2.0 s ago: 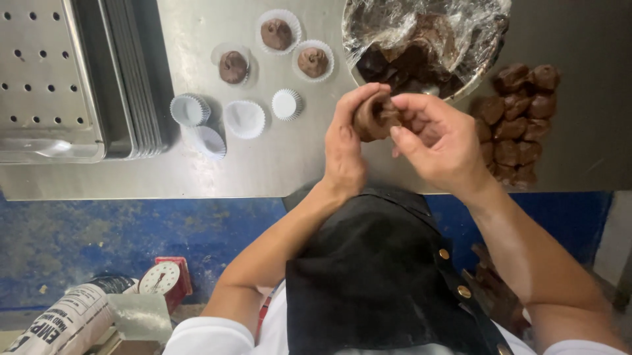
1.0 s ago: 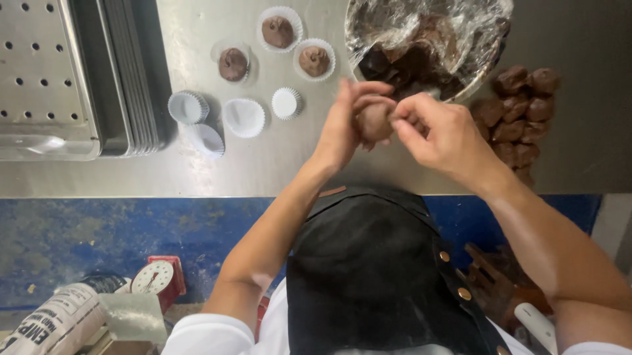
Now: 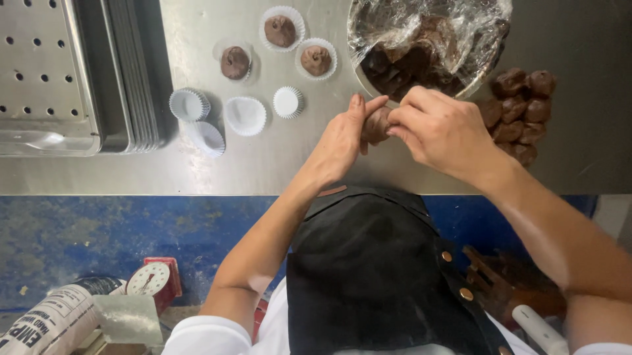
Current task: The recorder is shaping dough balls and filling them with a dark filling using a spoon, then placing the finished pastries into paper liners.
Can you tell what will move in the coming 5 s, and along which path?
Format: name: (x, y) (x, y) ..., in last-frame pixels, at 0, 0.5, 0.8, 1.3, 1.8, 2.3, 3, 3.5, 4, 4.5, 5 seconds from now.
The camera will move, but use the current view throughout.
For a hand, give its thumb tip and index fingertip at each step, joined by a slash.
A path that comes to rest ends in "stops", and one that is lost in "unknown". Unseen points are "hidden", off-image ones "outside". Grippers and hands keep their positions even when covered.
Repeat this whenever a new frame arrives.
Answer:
brown dough ball: (377, 123) (335, 133) (278, 128) (248, 141) (272, 69) (268, 123) (290, 79) (264, 63) stops
brown dough ball: (489, 111) (489, 111) (489, 111) (489, 111) (489, 111) (489, 111) (489, 111) (489, 111) (489, 111) (498, 96) (470, 103)
white paper liner: hidden hidden hidden (246, 148) (267, 77) (265, 134) (280, 75) (264, 62) stops
white paper liner: hidden hidden hidden (234, 125) (251, 39) (261, 87) (268, 133) (296, 157) stops
left hand: (354, 97)/(386, 102) (305, 121)/(344, 118) (249, 145)/(258, 131) (213, 138)/(240, 122) (221, 144)/(233, 137) (229, 55)/(268, 56) (239, 119)/(270, 133) (272, 140)/(288, 155) (299, 19)/(296, 21) (315, 38)/(311, 33) (376, 65)/(411, 62)
right hand: (390, 132)/(397, 123) (339, 163)/(333, 111) (280, 138)/(270, 114) (247, 154)/(237, 138) (270, 79)/(266, 54) (273, 136)/(261, 110) (285, 93)/(283, 58) (295, 128)/(299, 100) (386, 148)/(398, 125) (483, 104)/(503, 90) (437, 137)/(431, 122)

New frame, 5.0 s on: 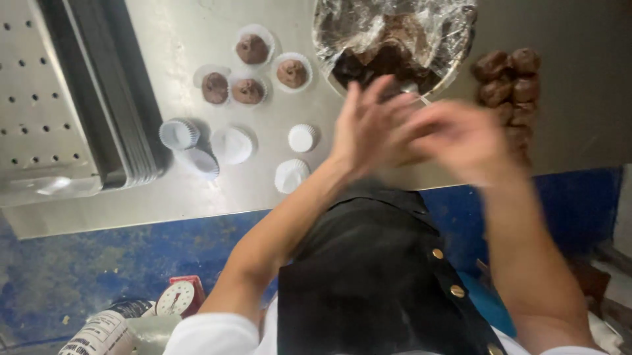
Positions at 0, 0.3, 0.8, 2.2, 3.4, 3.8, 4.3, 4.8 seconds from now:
brown dough ball: (446, 105) (418, 117) (351, 147) (329, 131) (338, 88) (305, 105) (338, 109) (306, 105)
metal spoon: (420, 97) (420, 97) hidden (405, 88) (377, 99) (373, 86) (351, 103) (373, 95)
left hand: (349, 82)/(386, 71) (337, 93)/(382, 60) (307, 74)/(372, 38) (331, 127)/(334, 117) (313, 86)/(333, 77) (281, 88)/(300, 81) (318, 94)/(339, 90) (284, 90)/(302, 83)
right hand: (420, 143)/(412, 129) (347, 121)/(358, 63) (401, 109)/(408, 38) (412, 92)/(409, 85) (396, 125)/(388, 103) (389, 95)/(381, 86) (373, 125)/(364, 108) (388, 96)/(382, 90)

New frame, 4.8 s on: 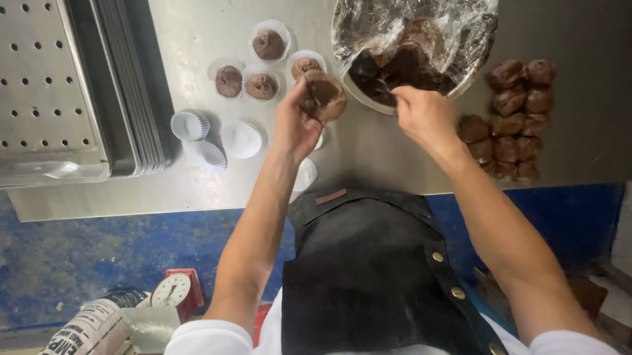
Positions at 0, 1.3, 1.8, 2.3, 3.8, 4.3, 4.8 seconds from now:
brown dough ball: (322, 96) (346, 94) (352, 98) (339, 93) (367, 122) (375, 132) (372, 139)
metal spoon: (388, 92) (390, 92) (402, 90) (436, 94) (441, 110) stops
left hand: (299, 79)/(317, 74) (328, 86)/(339, 73) (324, 85)/(348, 75) (312, 86)/(331, 74) (375, 127)/(377, 101) (372, 144)/(383, 111) (364, 143)/(373, 99)
right hand: (403, 94)/(397, 87) (408, 120)/(405, 101) (415, 115)/(412, 96) (443, 108)/(439, 97) (390, 126)/(392, 116) (387, 138)/(390, 118) (385, 143)/(389, 132)

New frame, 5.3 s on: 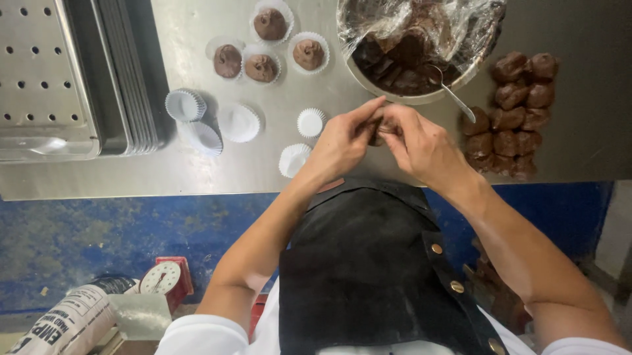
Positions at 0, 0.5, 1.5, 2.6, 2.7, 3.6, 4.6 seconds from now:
brown dough ball: (375, 129) (373, 124) (369, 120) (370, 109) (370, 109) (366, 115) (228, 128)
left hand: (376, 123)/(382, 98) (361, 104)/(366, 81) (346, 93)/(386, 105) (342, 71)/(385, 92) (342, 71)/(384, 96) (344, 85)/(384, 99) (223, 153)/(249, 146)
right hand: (382, 134)/(386, 118) (384, 132)/(386, 117) (381, 129)/(385, 110) (384, 110)/(389, 97) (384, 111)/(387, 100) (378, 123)/(380, 114) (247, 139)/(230, 131)

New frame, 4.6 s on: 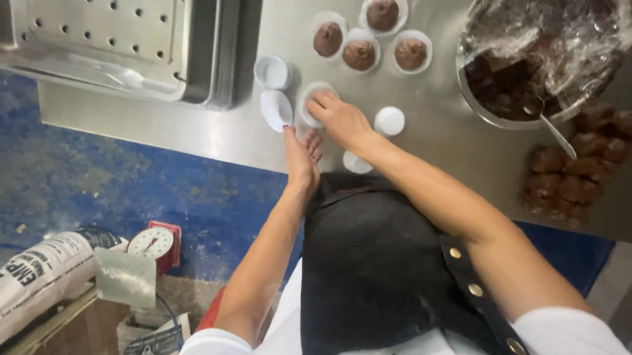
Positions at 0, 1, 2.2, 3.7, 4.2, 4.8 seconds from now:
brown dough ball: (317, 105) (368, 133) (411, 79) stops
brown dough ball: (547, 159) (547, 159) (511, 161) (479, 139) (440, 133) (406, 122)
white paper liner: (316, 104) (369, 128) (432, 75) stops
white paper liner: hidden (364, 86) (339, 90) stops
left hand: (286, 128)/(306, 127) (324, 85)/(359, 84) (408, 98)/(429, 95) (490, 77)/(512, 17) (453, 125)/(454, 118) (412, 115)/(416, 101)
right hand: (324, 121)/(312, 107) (367, 146)/(368, 117) (529, 167)/(537, 154) (500, 148)/(507, 136) (527, 129)/(527, 119) (502, 112)/(514, 96)

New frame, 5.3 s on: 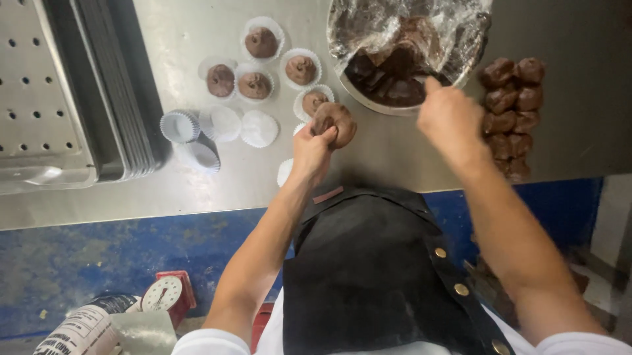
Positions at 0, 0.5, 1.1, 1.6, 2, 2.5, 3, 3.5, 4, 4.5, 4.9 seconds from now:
brown dough ball: (334, 125) (340, 107) (360, 100) (362, 64) (325, 101) (352, 99) (351, 91) (363, 91) (367, 93) (379, 97) (393, 109)
metal spoon: (420, 81) (383, 75) (403, 81) (438, 88) (392, 83) (374, 98) (440, 89) (402, 95) (433, 97) (430, 94) (427, 92)
left hand: (335, 128)/(335, 112) (340, 106)/(338, 92) (344, 95)/(354, 85) (329, 56)/(357, 45) (306, 90)/(317, 78) (331, 89)/(349, 80) (341, 82)/(348, 68) (355, 84)/(358, 68) (357, 86)/(362, 69) (375, 96)/(379, 71) (391, 111)/(395, 84)
right hand: (431, 101)/(432, 91) (395, 88)/(391, 78) (421, 102)/(413, 89) (446, 121)/(446, 96) (405, 95)/(401, 85) (395, 116)/(389, 104) (445, 106)/(444, 97) (420, 124)/(417, 105) (435, 104)/(437, 91) (406, 107)/(414, 99) (419, 115)/(431, 101)

